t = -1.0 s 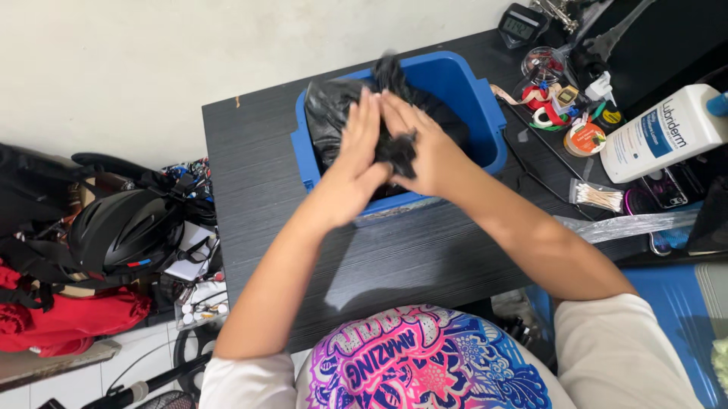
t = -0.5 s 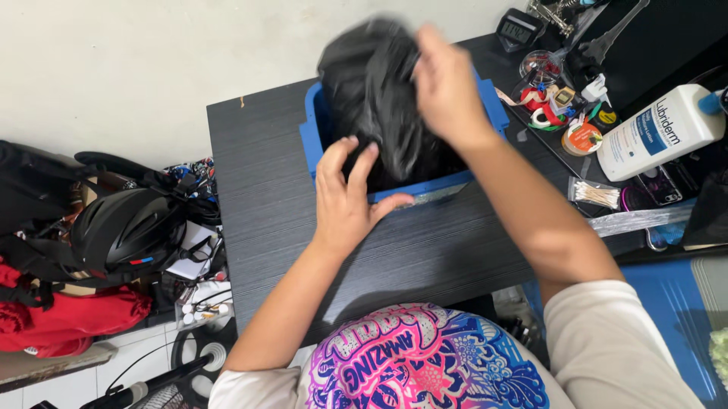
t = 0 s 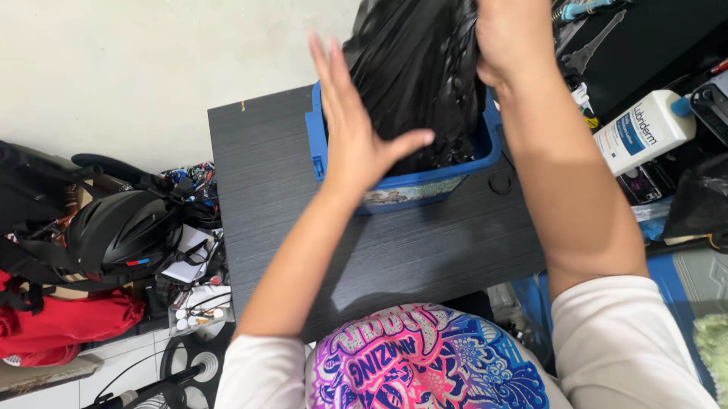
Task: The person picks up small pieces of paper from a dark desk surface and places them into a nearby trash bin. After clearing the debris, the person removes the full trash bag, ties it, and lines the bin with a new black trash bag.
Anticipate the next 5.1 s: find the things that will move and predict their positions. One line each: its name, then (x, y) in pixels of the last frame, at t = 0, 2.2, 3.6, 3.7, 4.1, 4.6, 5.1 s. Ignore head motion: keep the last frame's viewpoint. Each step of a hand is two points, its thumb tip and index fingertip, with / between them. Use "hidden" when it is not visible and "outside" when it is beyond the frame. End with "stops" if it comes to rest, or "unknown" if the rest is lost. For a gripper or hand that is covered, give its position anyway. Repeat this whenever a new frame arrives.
full tied black trash bag: (412, 80) (716, 195) (535, 313) (523, 313) stops
empty black trash bag: (700, 199) (700, 199) (700, 199) (700, 199) outside outside (484, 58)
left hand: (434, 140)/(327, 47) (703, 212)/outside (602, 303)/(633, 250) (625, 289)/(649, 233) (671, 247)/(707, 180) (721, 235)/(727, 109) (432, 86)/(430, 58)
right hand: outside outside (563, 282)/(579, 276) (610, 274)/(616, 266) outside outside (567, 116)/outside

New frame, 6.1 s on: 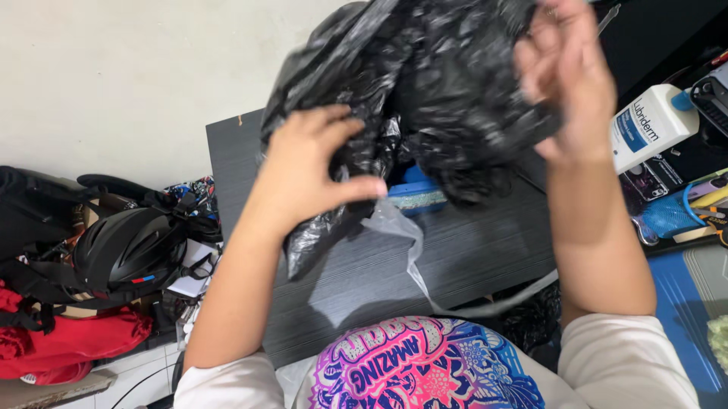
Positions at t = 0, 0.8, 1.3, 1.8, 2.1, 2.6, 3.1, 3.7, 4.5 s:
empty black trash bag: (409, 97) (461, 89) (444, 98) (444, 98) (444, 98) (444, 98) (441, 85) (398, 89) (413, 126)
clear plastic strip: (419, 278) (419, 278) (409, 257) (396, 203) (361, 121) (400, 148) (372, 163) hidden hidden
left hand: (372, 192)/(354, 125) (386, 139)/(406, 114) (396, 252)/(402, 244) (327, 97)/(345, 93) (345, 152)/(290, 81) (359, 163)/(358, 164) (329, 149)/(341, 142) (405, 155)/(370, 78) (343, 150)/(340, 150)
right hand: (517, 72)/(542, 14) (558, 82)/(588, 34) (512, 205)/(571, 170) (461, 256)/(461, 259) (426, 116)/(425, 94) (402, 165)/(391, 146) (494, 162)/(556, 96) (426, 138)/(427, 101) (445, 147)/(442, 117)

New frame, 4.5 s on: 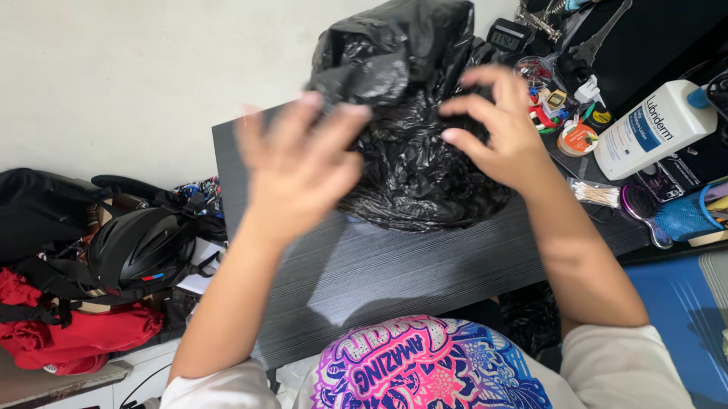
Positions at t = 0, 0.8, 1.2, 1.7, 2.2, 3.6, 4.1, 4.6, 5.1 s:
empty black trash bag: (409, 125) (378, 124) (364, 131) (360, 133) (368, 126) (370, 129) (378, 141) (383, 136) (376, 139)
left hand: (338, 152)/(334, 151) (358, 168)/(370, 108) (317, 82)/(310, 87) (340, 69)/(335, 75) (355, 69)/(361, 63) (340, 95)/(345, 46) (323, 80)/(333, 41) (360, 195)/(367, 178) (368, 187)/(385, 167)
right hand: (445, 145)/(441, 115) (439, 138)/(441, 72) (450, 73)/(455, 74) (427, 119)/(440, 72) (395, 147)/(406, 100) (417, 101)/(410, 50) (443, 54)/(436, 31) (438, 169)/(418, 164) (420, 176)/(406, 170)

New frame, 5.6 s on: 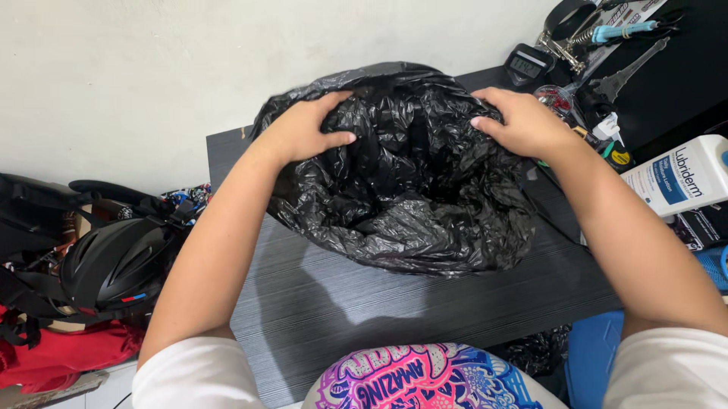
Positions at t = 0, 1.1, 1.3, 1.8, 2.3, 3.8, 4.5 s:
empty black trash bag: (396, 170) (401, 210) (405, 204) (431, 205) (421, 202) (425, 189) (429, 189)
left hand: (352, 142)/(350, 92) (299, 168)/(302, 164) (299, 200)/(289, 165) (337, 285)/(332, 255) (359, 302)/(365, 289) (419, 299)/(439, 278) (407, 313)/(424, 284)
right hand: (471, 123)/(471, 93) (526, 166)/(516, 166) (535, 171)/(525, 136) (559, 212)/(560, 191) (515, 272)/(514, 269) (495, 291)/(505, 286) (472, 299)/(475, 301)

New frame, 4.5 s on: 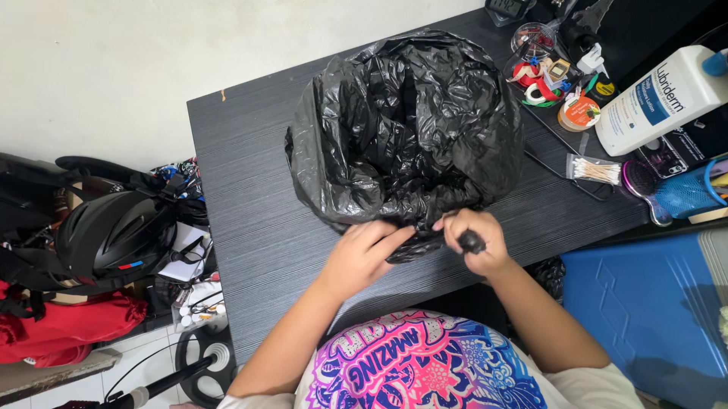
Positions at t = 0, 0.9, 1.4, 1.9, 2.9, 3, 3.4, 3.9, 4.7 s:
left hand: (392, 264)/(405, 233) (410, 256)/(407, 242) (401, 261)/(431, 251) (399, 252)/(419, 235) (393, 243)/(419, 221) (397, 245)/(423, 226) (397, 245)/(402, 237) (396, 241)/(403, 229) (402, 243)/(406, 231)
right hand: (453, 243)/(457, 245) (450, 236)/(433, 232) (440, 233)/(424, 219) (453, 228)/(457, 211) (447, 226)/(443, 222) (449, 236)/(433, 217) (438, 230)/(416, 209) (428, 240)/(415, 234) (418, 238)/(417, 224)

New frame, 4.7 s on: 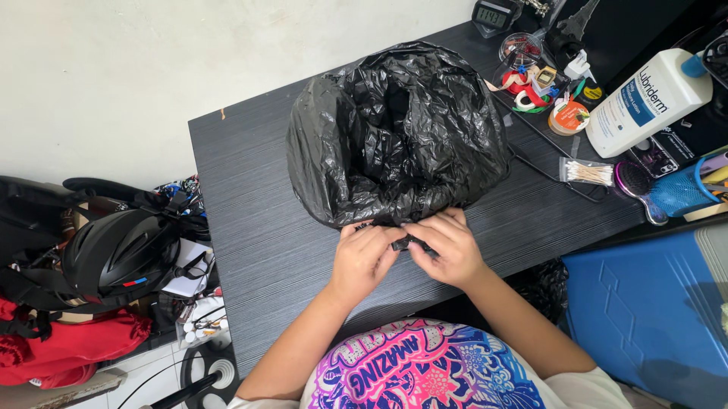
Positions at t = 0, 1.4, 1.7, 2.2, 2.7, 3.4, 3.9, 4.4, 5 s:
empty black trash bag: (397, 139) (398, 139) (399, 141) (392, 148) (398, 160) (391, 165) (387, 148) (393, 162) (395, 168)
left hand: (398, 248)/(401, 235) (358, 238)/(368, 229) (348, 237)/(350, 234) (358, 191)/(354, 152) (349, 214)/(335, 184) (373, 231)/(376, 209) (384, 198)/(382, 184) (370, 226)/(361, 223) (367, 108)/(367, 86)
right hand: (414, 242)/(411, 229) (450, 212)/(456, 219) (455, 214)/(460, 218) (467, 172)/(469, 152) (451, 192)/(458, 166) (417, 214)/(430, 208) (408, 184)/(399, 168) (433, 212)/(430, 207) (392, 88)/(394, 81)

